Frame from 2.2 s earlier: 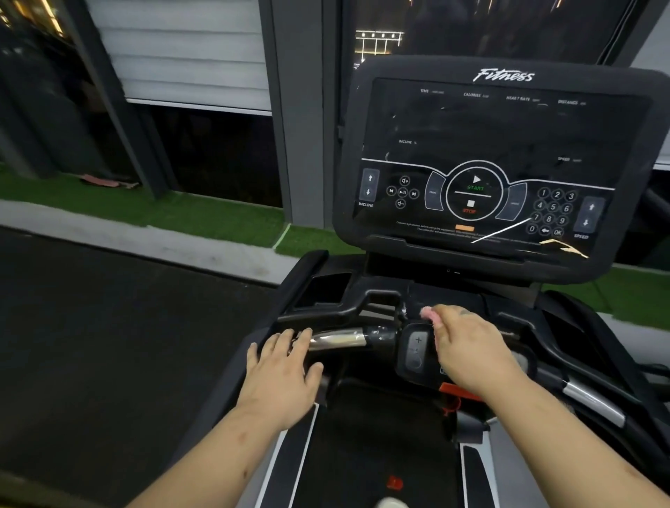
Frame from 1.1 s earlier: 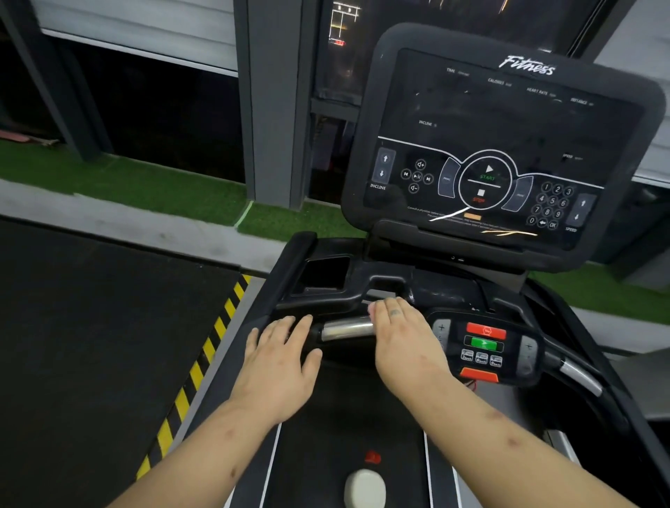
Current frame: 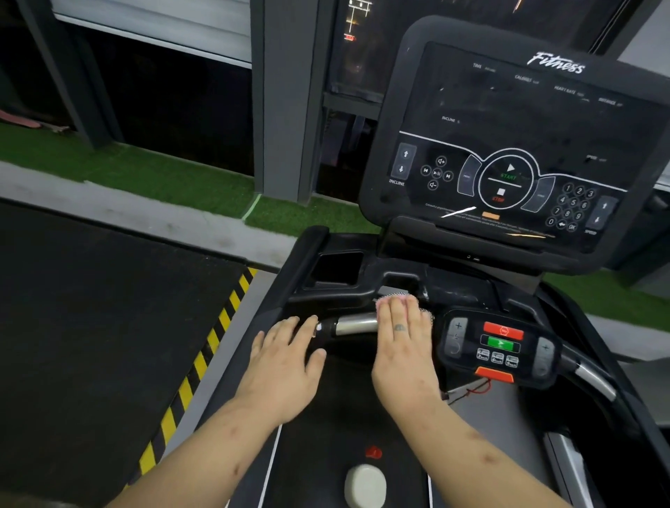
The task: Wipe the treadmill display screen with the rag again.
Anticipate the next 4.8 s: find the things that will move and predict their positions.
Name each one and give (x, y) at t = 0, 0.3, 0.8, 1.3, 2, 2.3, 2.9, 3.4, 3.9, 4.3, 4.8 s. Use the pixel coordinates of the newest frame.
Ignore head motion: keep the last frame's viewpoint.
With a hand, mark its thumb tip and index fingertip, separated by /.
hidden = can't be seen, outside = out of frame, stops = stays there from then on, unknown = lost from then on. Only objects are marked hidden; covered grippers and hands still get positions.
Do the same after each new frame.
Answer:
pink rag: (396, 303) (386, 307) (364, 305) (404, 304) (359, 304) (380, 304) (356, 311) (303, 318) (300, 316) (302, 318) (291, 325)
left hand: (316, 344)/(310, 308) (328, 345)/(320, 308) (316, 347)/(309, 311) (316, 343)/(309, 307) (313, 340)/(306, 305) (309, 343)/(303, 308) (288, 348)/(277, 314) (278, 368)/(266, 334) (279, 368)/(268, 338) (275, 358)/(265, 334) (277, 360)/(264, 346)
right hand: (396, 352)/(389, 305) (400, 349)/(385, 302) (375, 339)/(361, 294) (407, 333)/(413, 291) (361, 335)/(356, 292) (397, 336)/(381, 290) (369, 336)/(359, 295) (315, 344)/(297, 304) (312, 343)/(295, 303) (320, 345)/(298, 306) (301, 356)/(278, 318)

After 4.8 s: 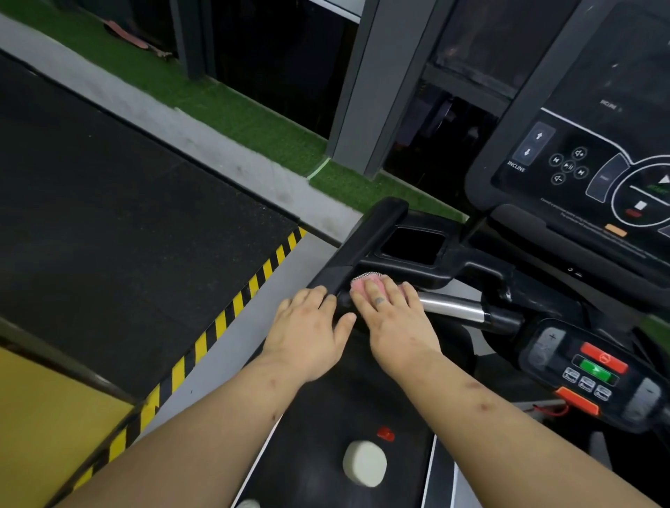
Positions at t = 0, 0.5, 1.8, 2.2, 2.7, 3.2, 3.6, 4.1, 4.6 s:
pink rag: (366, 284) (366, 282) (360, 289) (349, 294) (384, 302) (349, 297) (394, 283) (370, 286) (362, 283)
right hand: (369, 317)/(356, 273) (367, 320)/(355, 274) (378, 325)/(351, 288) (364, 322)/(337, 293) (406, 334)/(375, 305) (361, 329)/(337, 297) (412, 320)/(390, 276) (359, 312)/(366, 274) (337, 315)/(347, 275)

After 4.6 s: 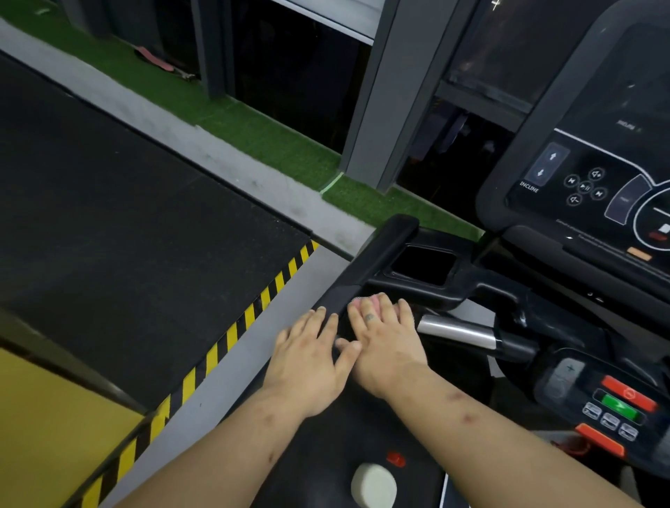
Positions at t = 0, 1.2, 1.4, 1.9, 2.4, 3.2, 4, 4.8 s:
pink rag: (368, 304) (425, 302) (385, 301) (382, 305) (386, 301) hidden (436, 308) (487, 330)
left hand: (354, 341)/(336, 310) (336, 356)/(322, 313) (331, 355)/(320, 313) (332, 352)/(320, 313) (339, 353)/(324, 314) (352, 340)/(334, 303) (385, 340)/(371, 300) (459, 324)/(457, 285)
right hand: (343, 336)/(354, 295) (381, 325)/(399, 291) (349, 329)/(370, 291) (364, 334)/(377, 294) (364, 328)/(379, 292) (391, 326)/(416, 293) (420, 334)/(431, 293) (499, 321)/(474, 308)

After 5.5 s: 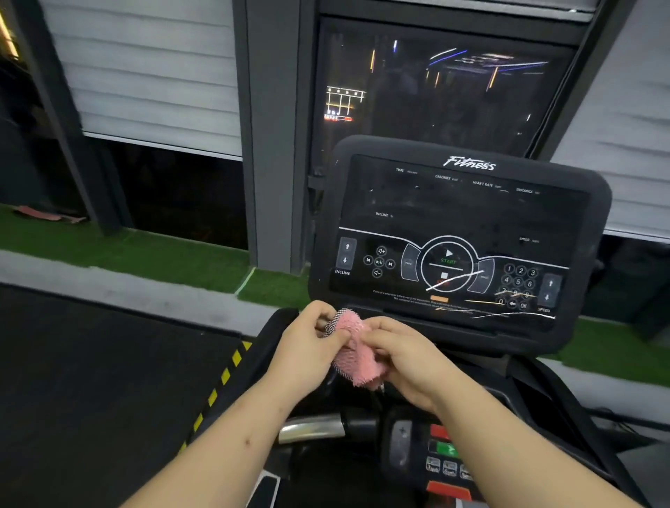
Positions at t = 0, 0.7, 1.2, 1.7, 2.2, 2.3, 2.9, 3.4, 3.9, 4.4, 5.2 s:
pink rag: (355, 350) (380, 342) (393, 344) (414, 365) (406, 377) (406, 377) (405, 376) (428, 380) (456, 384) (441, 381) (449, 376)
left hand: (347, 331)/(340, 322) (365, 310)/(371, 315) (394, 320)/(407, 316) (403, 352)/(413, 348) (396, 368)/(407, 362) (396, 367)/(406, 363) (392, 379)/(407, 367) (429, 383)/(435, 369) (458, 391)/(464, 379) (446, 385)/(446, 381) (465, 393)/(459, 388)
right hand: (358, 333)/(353, 336) (381, 327)/(382, 320) (406, 332)/(412, 314) (424, 354)/(423, 351) (444, 379)/(436, 355) (448, 387)/(443, 358) (484, 410)/(465, 364) (453, 396)/(465, 366) (458, 407)/(467, 371) stops

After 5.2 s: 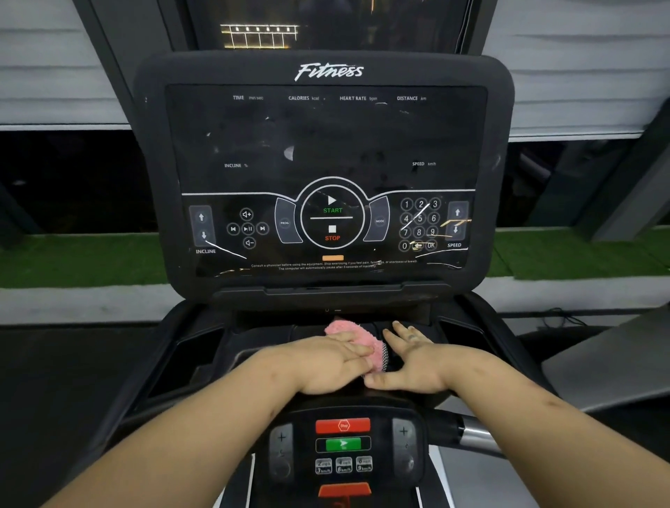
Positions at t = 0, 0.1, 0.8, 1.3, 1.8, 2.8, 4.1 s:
pink rag: (358, 344) (348, 347) (337, 345) (360, 340) (311, 335) (333, 331) (262, 334)
left hand: (372, 362)/(374, 352) (355, 363)/(359, 354) (338, 362)/(353, 364) (376, 357)/(382, 353) (328, 347)/(327, 336) (353, 341)/(350, 333) (284, 346)/(286, 331)
right hand: (364, 381)/(385, 329) (364, 382)/(385, 329) (366, 382)/(385, 329) (364, 382)/(384, 328) (365, 381)/(384, 328) (363, 381)/(384, 327) (290, 379)/(314, 332)

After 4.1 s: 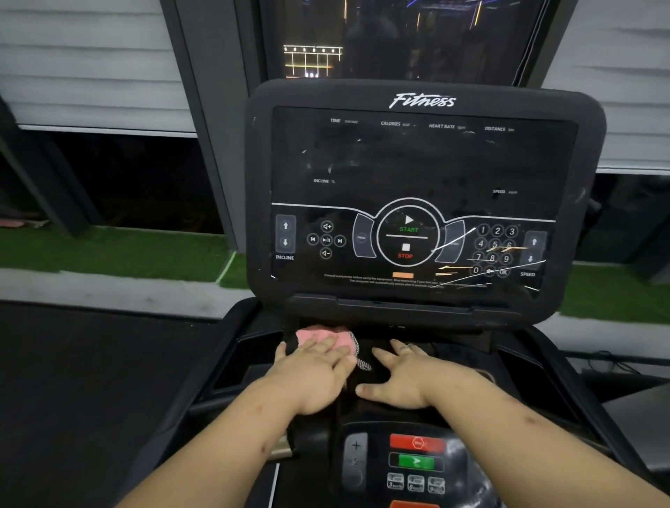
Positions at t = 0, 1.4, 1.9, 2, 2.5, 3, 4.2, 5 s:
pink rag: (328, 341) (315, 341) (330, 338) (323, 340) (280, 364) (278, 353) (274, 336) (263, 370)
left hand: (351, 356)/(348, 342) (334, 366)/(337, 345) (357, 361)/(355, 341) (345, 361)/(345, 340) (298, 384)/(304, 366) (295, 373)/(304, 354) (296, 361)/(300, 336) (279, 395)/(288, 386)
right hand: (355, 389)/(374, 346) (352, 391)/(370, 348) (349, 391)/(369, 347) (349, 391)/(370, 347) (349, 391)/(369, 347) (298, 400)/(318, 340) stops

